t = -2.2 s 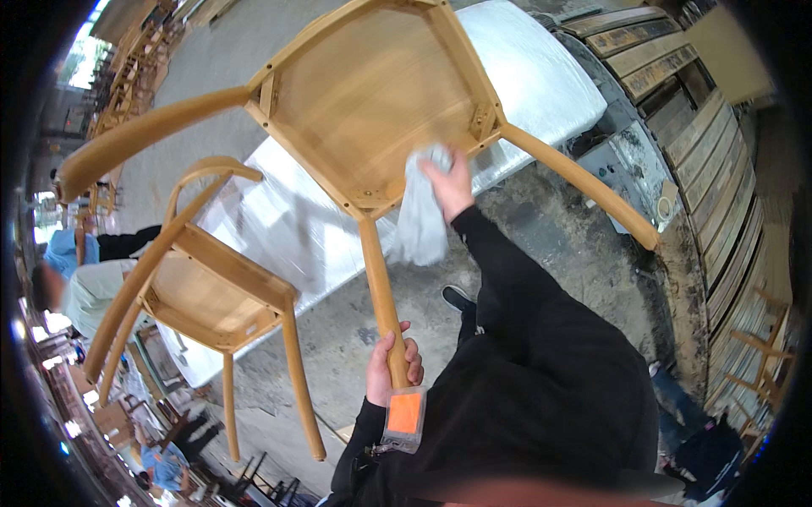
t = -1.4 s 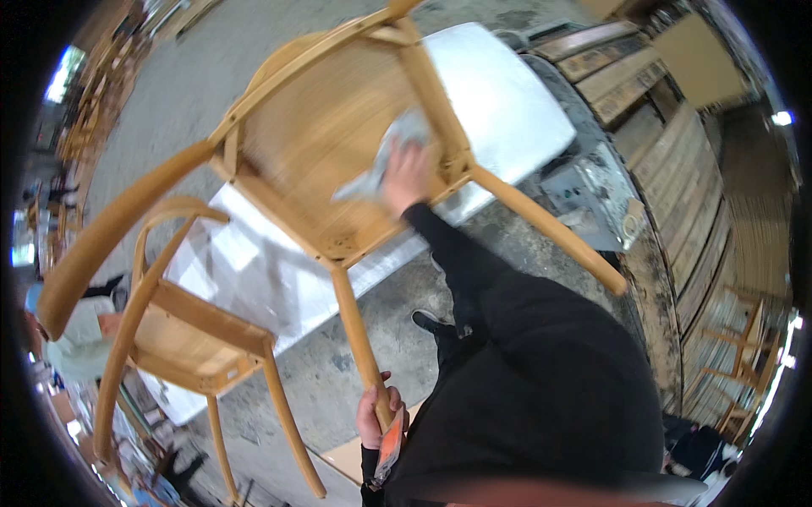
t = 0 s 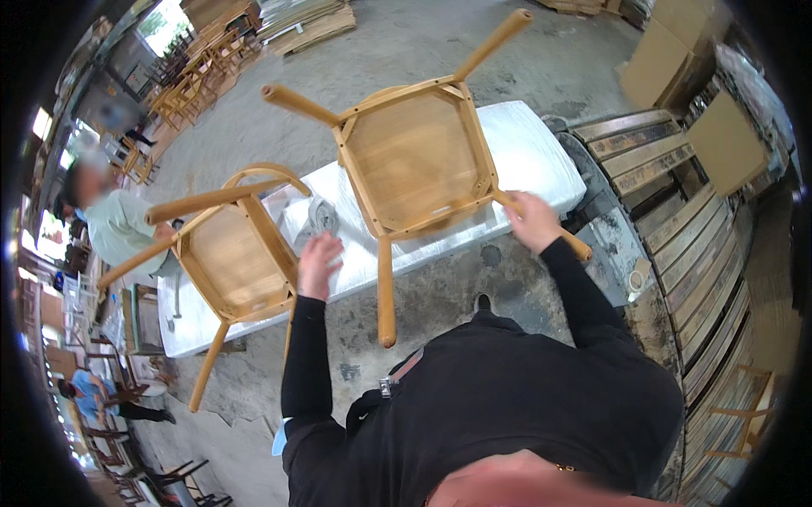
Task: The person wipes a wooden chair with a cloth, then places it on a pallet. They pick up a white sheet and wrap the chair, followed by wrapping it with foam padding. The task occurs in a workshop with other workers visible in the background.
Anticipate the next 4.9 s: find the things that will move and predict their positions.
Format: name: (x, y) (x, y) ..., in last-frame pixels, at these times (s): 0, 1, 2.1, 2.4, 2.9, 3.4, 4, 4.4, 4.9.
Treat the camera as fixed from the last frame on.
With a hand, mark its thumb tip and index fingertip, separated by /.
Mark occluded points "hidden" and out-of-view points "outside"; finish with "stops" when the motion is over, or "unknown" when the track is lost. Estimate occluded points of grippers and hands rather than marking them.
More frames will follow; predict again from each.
light wooden chair: (416, 158) (427, 131) (503, 164) (518, 169) (690, 228) (772, 261) (774, 271) (774, 272) (772, 260)
left hand: (326, 237)/(329, 233) (373, 85)/(364, 93) (411, 65)/(404, 80) (543, 29)/(530, 25) (762, 123)/(752, 103) unknown
right hand: (507, 210)/(508, 195) (554, 260)/(555, 237) (566, 306)/(569, 304) (645, 299)/(641, 289) (692, 329)/(695, 317) (744, 312)/(748, 310) (729, 303)/(733, 303) (730, 303)/(734, 302) (723, 304)/(725, 307)

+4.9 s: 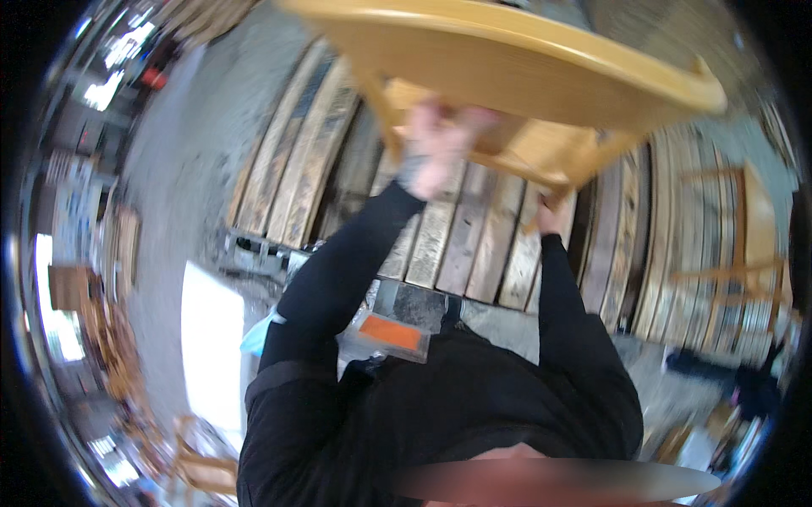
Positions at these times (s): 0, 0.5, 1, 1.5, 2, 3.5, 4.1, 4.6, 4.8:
light wooden chair: (495, 127) outside stops
light gray cloth: hidden (212, 438) (212, 438) (212, 438) (224, 434) hidden (220, 481) (232, 499) (247, 506)
left hand: (487, 115)/(485, 100) (361, 351)/(364, 355) (331, 477)/(342, 475) outside outside/(258, 504) outside outside outside outside
right hand: (537, 194)/(548, 189) (468, 273)/(477, 271) (314, 369)/(330, 364) (223, 406)/(217, 399) (231, 431)/(225, 428) (247, 480)/(241, 477) (216, 474)/(210, 468) (232, 494)/(229, 491) (249, 504)/(248, 503)

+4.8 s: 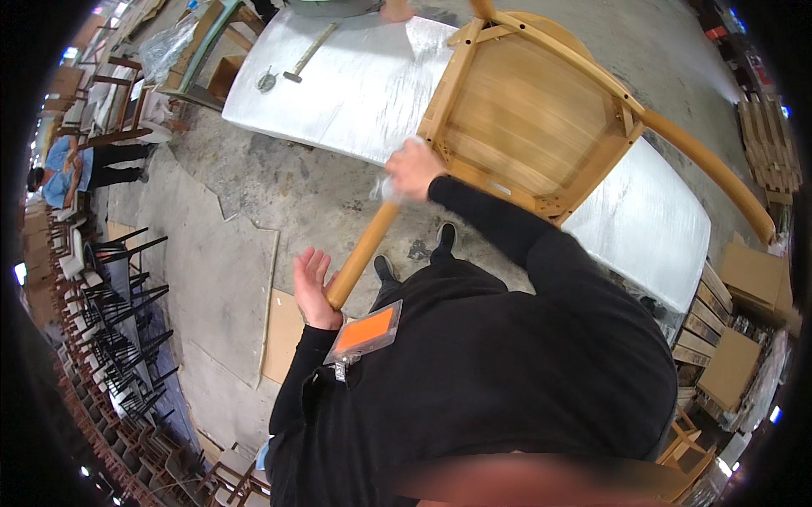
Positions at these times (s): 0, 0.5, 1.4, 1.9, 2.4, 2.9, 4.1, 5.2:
light wooden chair: (530, 117) (532, 117) (528, 125) (526, 124) (528, 121) (518, 118) (521, 120) (508, 115)
light gray cloth: (396, 177) (402, 167) outside outside outside outside (762, 208) (622, 136)
left hand: (293, 259)/(309, 247) (281, 268)/(305, 256) (349, 246)/(346, 235) (344, 246)/(342, 238) (342, 247)/(343, 240) (329, 244)/(338, 241) (349, 235)/(353, 242) (330, 252)/(340, 262)
right hand: (400, 180)/(393, 172) (392, 183)/(395, 174) outside outside outside (409, 8)/outside (774, 198)/(775, 182) (621, 112)/(626, 118)

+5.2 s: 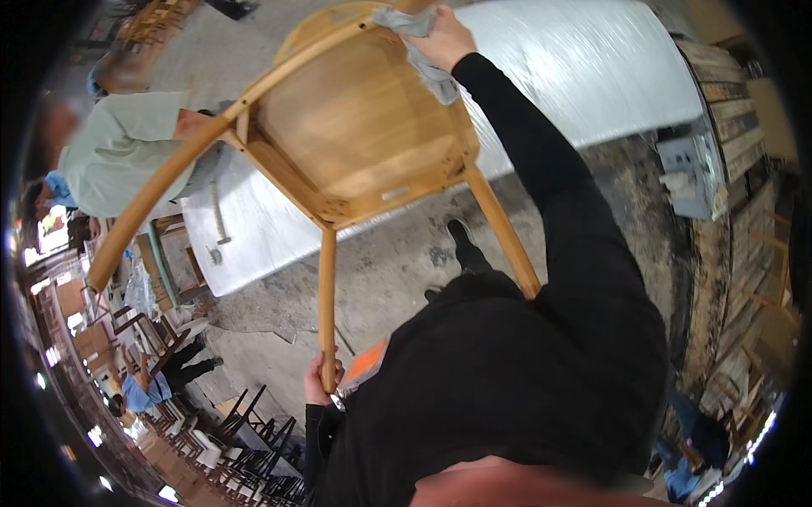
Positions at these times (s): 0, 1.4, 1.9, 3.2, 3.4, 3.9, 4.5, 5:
light wooden chair: (358, 124) (358, 144) (366, 158) (319, 238) (328, 197) (336, 185) (338, 176) (335, 146)
light gray cloth: (421, 48) (554, 309) (542, 312) (324, 367) (321, 345) (315, 319) (324, 309) (310, 161)
left hand: (317, 350)/(335, 347) (311, 336)/(332, 330) (309, 330)/(331, 325) (316, 337)/(335, 313) (321, 316)/(343, 294) (328, 318)/(343, 305) (322, 333)/(307, 317) (333, 345)/(337, 325)
right hand: (396, 31)/(420, 22) (555, 314)/(549, 290) (572, 296)/(555, 283) (339, 366)/(324, 362) (328, 343)/(318, 333) (316, 316)/(319, 298) (328, 328)/(338, 309) (318, 193)/(316, 175)

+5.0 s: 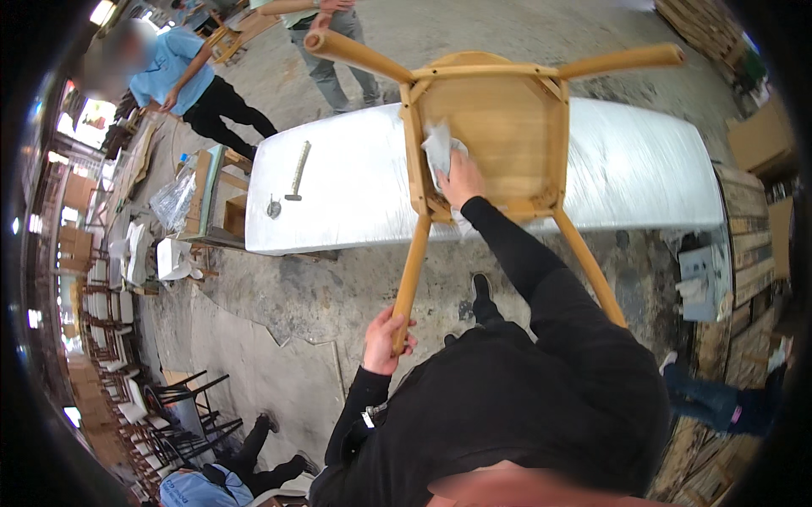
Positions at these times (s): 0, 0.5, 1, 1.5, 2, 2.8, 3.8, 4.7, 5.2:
light gray cloth: (443, 152) (513, 210) (503, 206) (473, 213) (447, 145) (470, 156) (447, 179) (517, 195) (529, 183)
left hand: (399, 317)/(402, 305) (403, 325)/(404, 314) (398, 327)/(399, 321) (401, 323)/(404, 316) (405, 320)/(407, 311) (409, 315)/(410, 305) (416, 312)/(416, 303) (406, 311)/(415, 308) (407, 315)/(416, 306)
right hand: (436, 181)/(441, 166) (499, 206)/(504, 204) (517, 223)/(517, 209) (489, 221)/(491, 211) (458, 165)/(452, 157) (470, 143)/(471, 132) (455, 203)/(453, 196) (527, 211)/(532, 207) (538, 176)/(535, 172)

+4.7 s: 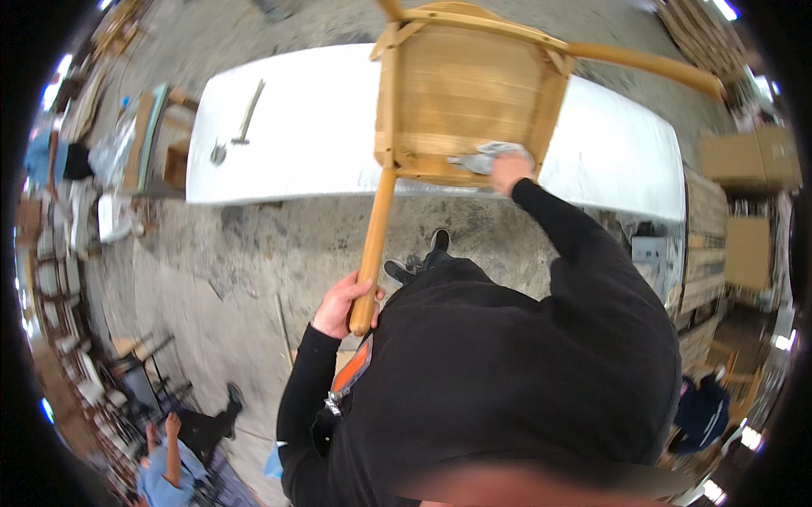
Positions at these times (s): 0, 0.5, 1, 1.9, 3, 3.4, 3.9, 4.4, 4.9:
light wooden chair: (469, 101) (462, 97) (463, 96) (464, 97) (472, 90) (498, 42) (478, 22) (450, 24) (438, 33)
light gray cloth: (488, 157) (503, 147) (480, 129) (437, 149) (439, 122) (442, 12) (470, 7) (444, 3) (407, 22)
left hand: (370, 280)/(378, 274) (369, 283)/(377, 271) (365, 283)/(373, 273) (366, 273)/(374, 267) (336, 165)/(294, 119) outside outside outside outside
right hand: (497, 175)/(502, 171) (515, 142)/(511, 137) (492, 130)/(492, 120) (448, 158)/(446, 153) (449, 117)/(447, 114) (415, 32)/(416, 18) (456, 5)/(441, 3) (431, 8)/(433, 6) (430, 18)/(432, 20)

